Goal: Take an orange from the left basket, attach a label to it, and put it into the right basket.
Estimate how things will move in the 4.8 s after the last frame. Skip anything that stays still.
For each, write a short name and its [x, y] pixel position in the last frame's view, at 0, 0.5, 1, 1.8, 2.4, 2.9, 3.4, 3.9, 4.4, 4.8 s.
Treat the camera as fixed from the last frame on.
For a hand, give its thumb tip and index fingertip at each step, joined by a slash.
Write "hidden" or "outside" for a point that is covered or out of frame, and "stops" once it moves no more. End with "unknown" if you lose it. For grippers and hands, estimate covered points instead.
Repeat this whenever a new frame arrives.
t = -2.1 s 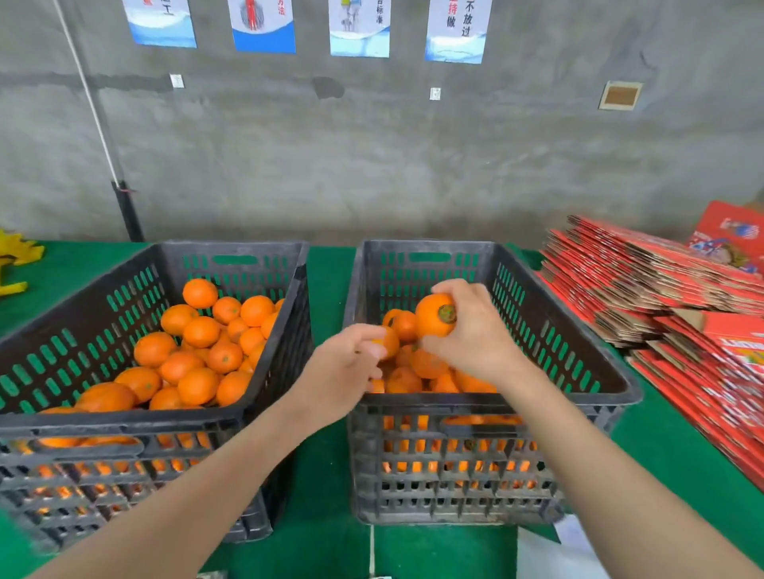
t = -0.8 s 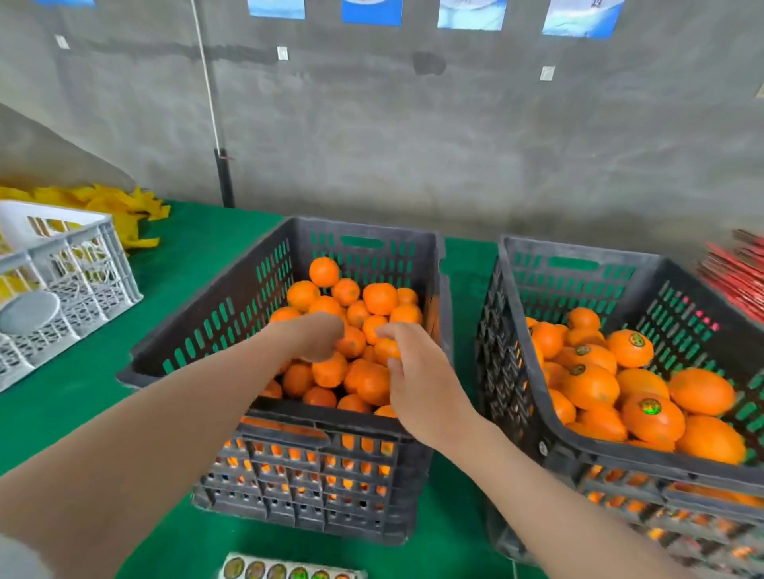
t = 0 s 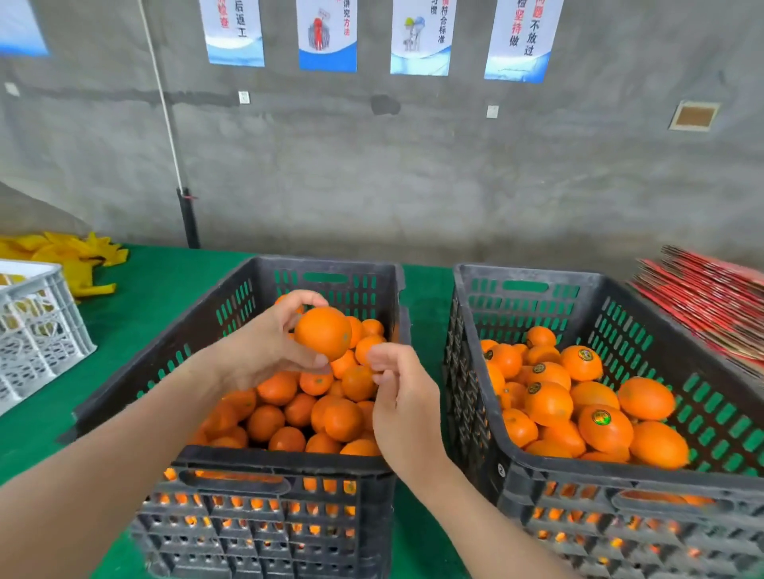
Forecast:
orange: [322, 333] [432, 578] outside outside outside outside outside outside outside [613, 361]
round sticker: hidden hidden hidden hidden outside outside outside outside outside [622, 363]
left hand: [330, 377]/[334, 311] outside/[438, 529] outside outside outside outside outside outside [537, 535]/[534, 540] [571, 315]/[593, 364]
right hand: [390, 370]/[369, 352] outside/[447, 574] outside outside outside outside outside outside outside/[557, 511] [584, 380]/[586, 317]

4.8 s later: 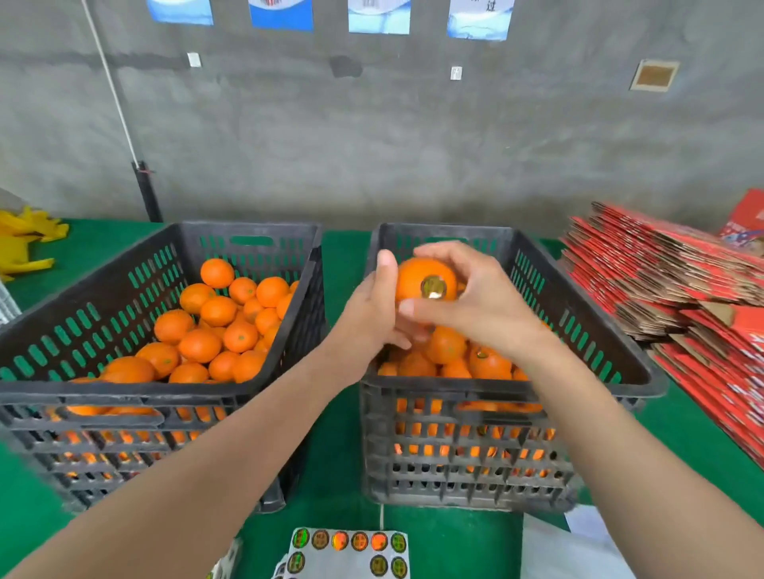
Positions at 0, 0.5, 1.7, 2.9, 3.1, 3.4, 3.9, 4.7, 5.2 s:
orange: [426, 286] [440, 294] hidden hidden hidden hidden hidden hidden hidden
orange: hidden hidden hidden hidden hidden [271, 293] [217, 325] [283, 360] hidden
orange: hidden hidden hidden hidden hidden [297, 316] [263, 319] hidden hidden
orange: hidden hidden hidden hidden hidden hidden hidden [274, 326] [248, 320]
left hand: [396, 249]/[426, 294] [429, 342]/[420, 335] [101, 401]/[143, 386] unknown
right hand: [397, 303]/[411, 250] [433, 303]/[441, 278] [203, 363]/[204, 349] [223, 337]/[225, 319] [254, 297]/[257, 269] [264, 310]/[279, 268] [211, 329]/[205, 312] [270, 328]/[299, 304] [236, 319]/[255, 303]

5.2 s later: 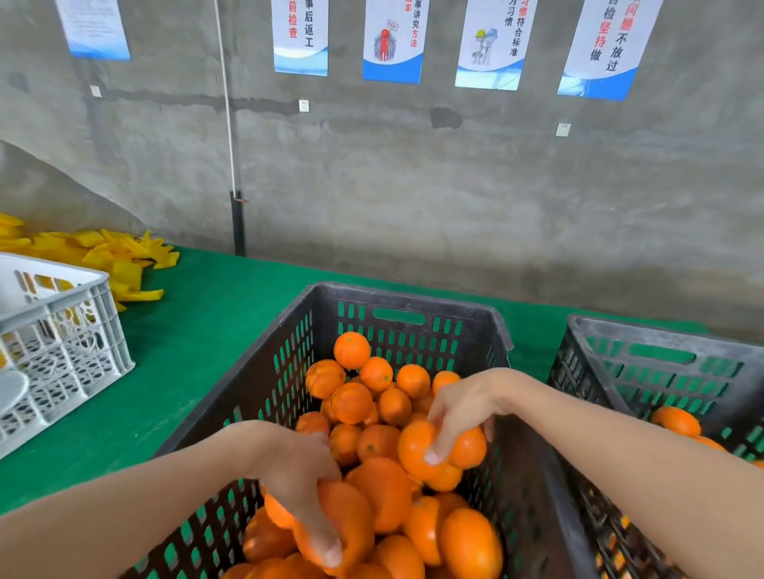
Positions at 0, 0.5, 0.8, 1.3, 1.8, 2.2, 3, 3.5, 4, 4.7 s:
right hand: [420, 456]/[421, 416] outside outside outside outside unknown

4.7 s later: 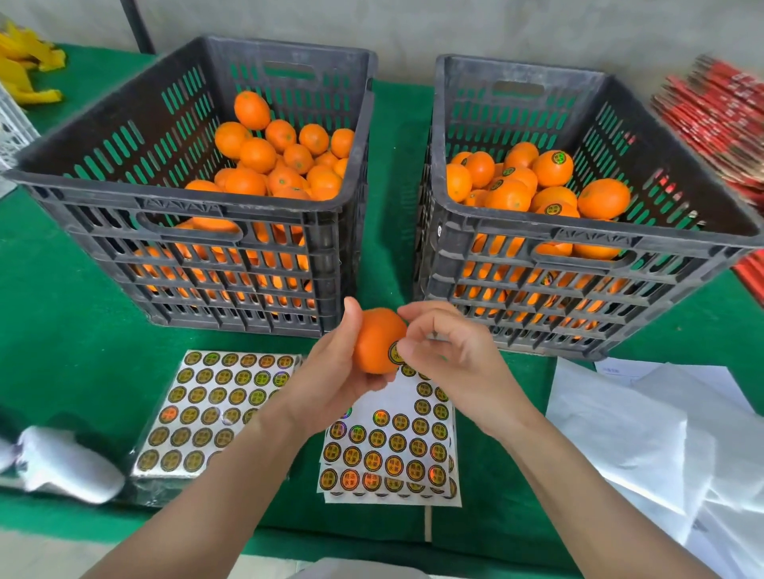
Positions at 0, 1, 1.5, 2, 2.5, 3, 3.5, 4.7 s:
orange: [380, 340] [500, 142] [474, 216] hidden hidden hidden hidden hidden
orange: hidden hidden hidden hidden [280, 72] [355, 304] [360, 358] [358, 356]
partly used sticker sheet: [388, 432] [388, 432] [388, 432] [388, 432] [388, 432] [391, 423] [381, 389] [387, 402]
round sticker: [398, 352] [514, 159] [471, 221] hidden hidden hidden hidden hidden
left hand: [362, 302]/[397, 324] [447, 109]/[484, 136] [452, 174]/[477, 167] [315, 179]/[315, 166] [318, 102]/[288, 42] [381, 336]/[360, 274] [378, 369]/[376, 361] [373, 358]/[375, 350]
right hand: [393, 345]/[399, 352] [471, 175]/[509, 98] [473, 243]/[458, 219] [335, 135]/[334, 133] [347, 155]/[342, 134] [383, 359]/[389, 353] [383, 326]/[383, 314] [389, 387]/[390, 390]

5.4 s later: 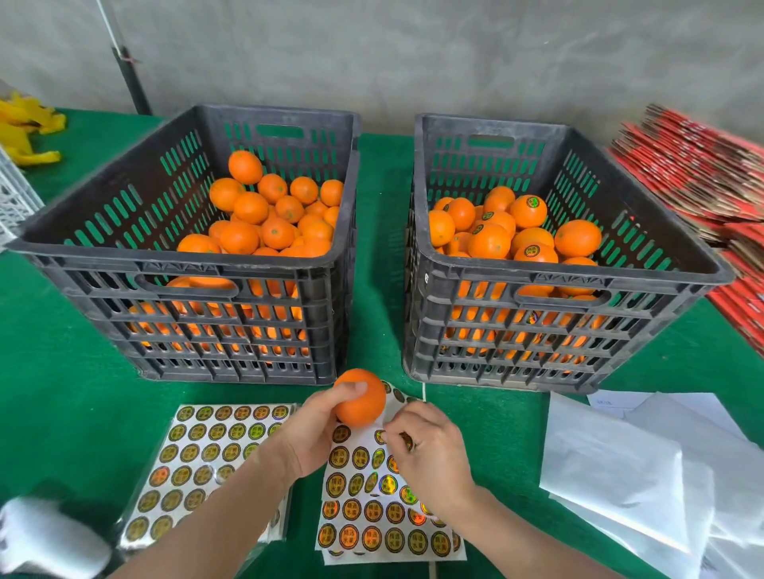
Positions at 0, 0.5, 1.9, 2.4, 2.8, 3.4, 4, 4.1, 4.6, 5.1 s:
orange: [358, 398] [345, 408] [386, 342] [446, 255] [462, 224] hidden hidden hidden hidden hidden
partly used sticker sheet: [380, 451] [363, 408] [399, 431] [399, 431] [399, 431] [399, 431] [393, 436] [395, 440] [358, 426] [364, 407]
round sticker: hidden [396, 403] [391, 354] [459, 265] [458, 214] hidden hidden hidden hidden hidden
left hand: [373, 395]/[379, 392] [366, 446]/[356, 387] [375, 313]/[404, 322] [424, 232]/[441, 230] [434, 228]/[453, 212] [389, 264]/[410, 240] [347, 420]/[331, 393] [357, 413]/[344, 398] [328, 378]/[347, 374] [371, 381]/[390, 380]
right hand: [388, 434]/[386, 439] [400, 399]/[400, 406] [387, 345]/[397, 259] [422, 293]/[436, 209] [452, 241]/[452, 206] [436, 248]/[427, 255] [377, 450]/[363, 412] [375, 453]/[366, 410] [389, 401]/[391, 381] [374, 408]/[371, 397]

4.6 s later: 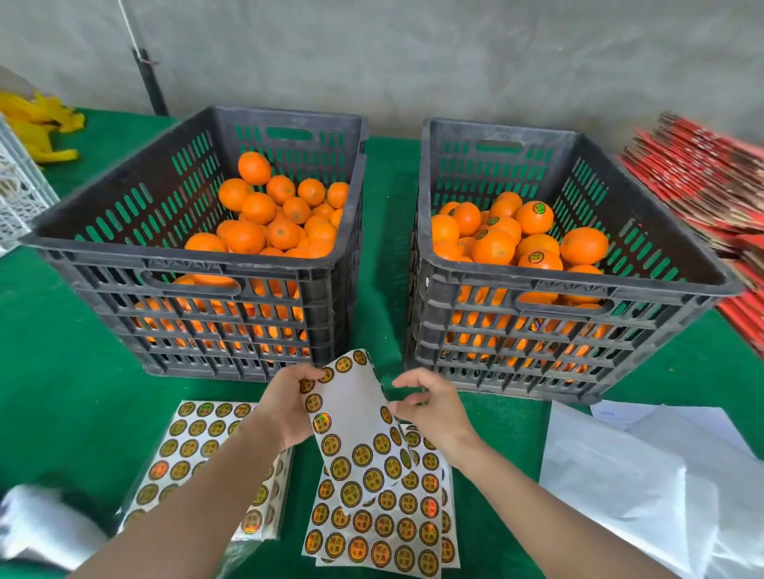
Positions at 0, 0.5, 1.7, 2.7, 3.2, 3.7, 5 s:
orange: hidden hidden hidden hidden hidden [287, 200] [366, 340]
partly used sticker sheet: [356, 427] [363, 409] [368, 418] [386, 454] stops
round sticker: hidden hidden [398, 416] [346, 191] [304, 174] [315, 170] [382, 347]
left hand: [327, 379]/[347, 375] [369, 383]/[389, 382] [347, 382]/[371, 400] [319, 295]/[308, 322] unknown
right hand: [387, 404]/[390, 384] [372, 410]/[370, 399] [401, 416]/[401, 406] [361, 216]/[353, 191] [314, 222]/[308, 172] [323, 211]/[318, 170] [382, 339]/[388, 349]

